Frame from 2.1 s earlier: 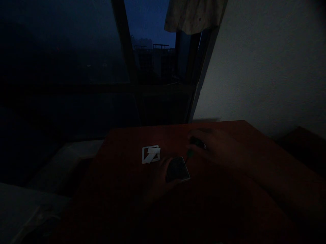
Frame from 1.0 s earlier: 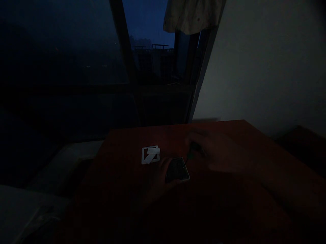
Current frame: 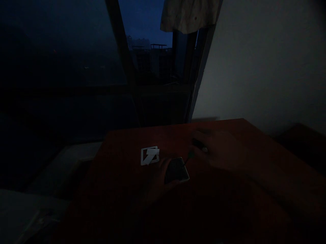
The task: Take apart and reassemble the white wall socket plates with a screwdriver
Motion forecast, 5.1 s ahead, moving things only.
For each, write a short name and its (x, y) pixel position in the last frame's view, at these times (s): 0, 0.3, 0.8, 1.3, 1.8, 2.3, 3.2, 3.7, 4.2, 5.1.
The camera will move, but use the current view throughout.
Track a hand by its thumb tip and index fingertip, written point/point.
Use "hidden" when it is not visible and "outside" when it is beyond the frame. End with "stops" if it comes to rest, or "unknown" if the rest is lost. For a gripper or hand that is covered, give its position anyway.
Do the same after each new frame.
green-handled screwdriver: (192, 152) (191, 153) (190, 151) stops
right hand: (193, 148)/(195, 146) (190, 147)/(192, 142) (192, 151)/(186, 145) (190, 147)/(186, 141) (187, 150)/(184, 145) (189, 152)/(178, 146) (189, 146)/(187, 139) (185, 146)/(183, 141) (187, 142)/(190, 136) (187, 143)/(188, 139)

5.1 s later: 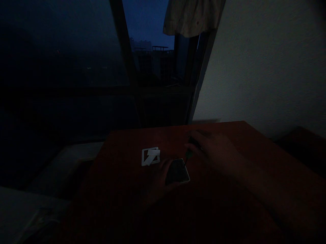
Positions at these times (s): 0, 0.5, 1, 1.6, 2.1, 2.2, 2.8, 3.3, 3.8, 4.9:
left hand: (180, 183)/(175, 161) (179, 184)/(175, 161) (179, 184)/(175, 161) (156, 169)/(155, 156) (116, 180)/(117, 176) (115, 178)/(118, 177) (162, 169)/(165, 170) (166, 170)/(168, 172) (168, 172)/(171, 172) (166, 172)/(168, 172)
right hand: (189, 145)/(189, 141) (190, 146)/(190, 139) (182, 143)/(196, 143) (201, 145)/(201, 149) (195, 154)/(191, 161) (194, 155)/(190, 161) (192, 155)/(188, 158) stops

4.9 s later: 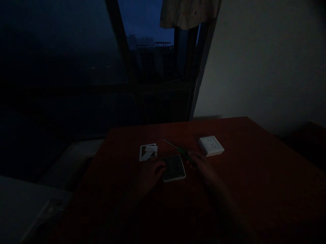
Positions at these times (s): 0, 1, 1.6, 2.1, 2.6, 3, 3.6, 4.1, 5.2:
green-handled screwdriver: (181, 150) (181, 150) (181, 150) (183, 149) (192, 148) (183, 153) (181, 154) (182, 154) (170, 151)
left hand: (164, 168)/(166, 168) (162, 167)/(165, 169) (164, 167)/(165, 171) (167, 174)/(166, 157) (171, 182)/(167, 155) stops
right hand: (189, 152)/(185, 155) (189, 153)/(185, 157) (189, 152)/(185, 156) (191, 153)/(187, 150) (197, 146)/(197, 141) (184, 149)/(185, 147) (183, 151)/(181, 147) (183, 151)/(182, 147) (169, 148)/(163, 140)

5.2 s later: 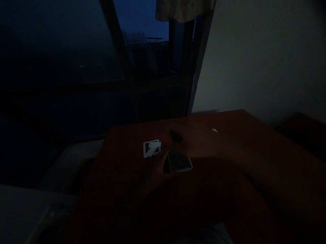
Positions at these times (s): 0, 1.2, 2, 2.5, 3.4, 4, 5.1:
right hand: (174, 141)/(168, 134) (173, 137)/(173, 132) (176, 133)/(175, 129) (179, 136)/(174, 128) (182, 142)/(174, 137) (175, 135)/(175, 130) (179, 143)/(170, 136)

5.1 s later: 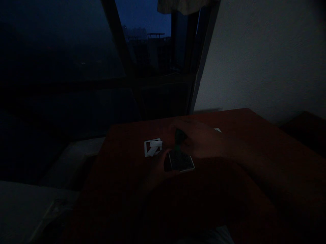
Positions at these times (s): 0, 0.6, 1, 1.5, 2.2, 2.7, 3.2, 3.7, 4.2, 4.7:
green-handled screwdriver: (178, 142) (178, 142) (177, 141) (177, 141) (179, 141) (191, 134) (190, 144) (191, 143) (193, 145) (195, 144)
white rocker cover: (156, 144) (156, 144) (156, 144) (156, 144) (156, 144) (156, 144) (156, 144) (158, 141) (187, 154) (190, 154)
left hand: (178, 172)/(171, 150) (178, 172)/(171, 150) (178, 172)/(172, 150) (178, 172)/(172, 150) (178, 172)/(172, 150) (176, 170)/(171, 150) (158, 147)/(157, 139) (156, 146)/(162, 144) (181, 157)/(191, 153) (178, 159)/(187, 147)
right hand: (181, 143)/(172, 136) (182, 143)/(172, 137) (176, 140)/(171, 133) (175, 135)/(176, 127) (176, 133)/(177, 128) (199, 126)/(203, 130) (194, 145)/(191, 146) (194, 148)/(191, 144) (189, 152)/(188, 152) (188, 151)/(187, 148)

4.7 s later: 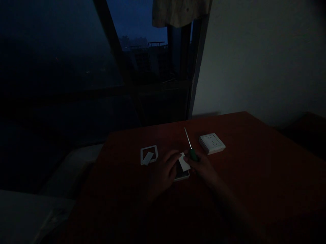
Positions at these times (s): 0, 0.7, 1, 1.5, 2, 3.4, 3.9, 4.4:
green-handled screwdriver: (192, 150) (188, 153) (186, 154) (186, 155) (186, 156) (185, 159) stops
white rocker cover: (148, 158) (148, 158) (148, 158) (148, 158) (148, 158) (148, 158) (150, 156) (157, 157)
left hand: (175, 166)/(184, 154) (184, 178)/(179, 154) (184, 177)/(179, 155) (182, 171)/(179, 156) (180, 169)/(181, 156) (176, 166)/(176, 154) (153, 158)/(154, 152) (157, 154)/(157, 154)
right hand: (185, 158)/(185, 155) (183, 161)/(183, 159) (182, 161)/(183, 161) (183, 161)/(184, 161) (182, 161)/(183, 160) (182, 163)/(180, 156) stops

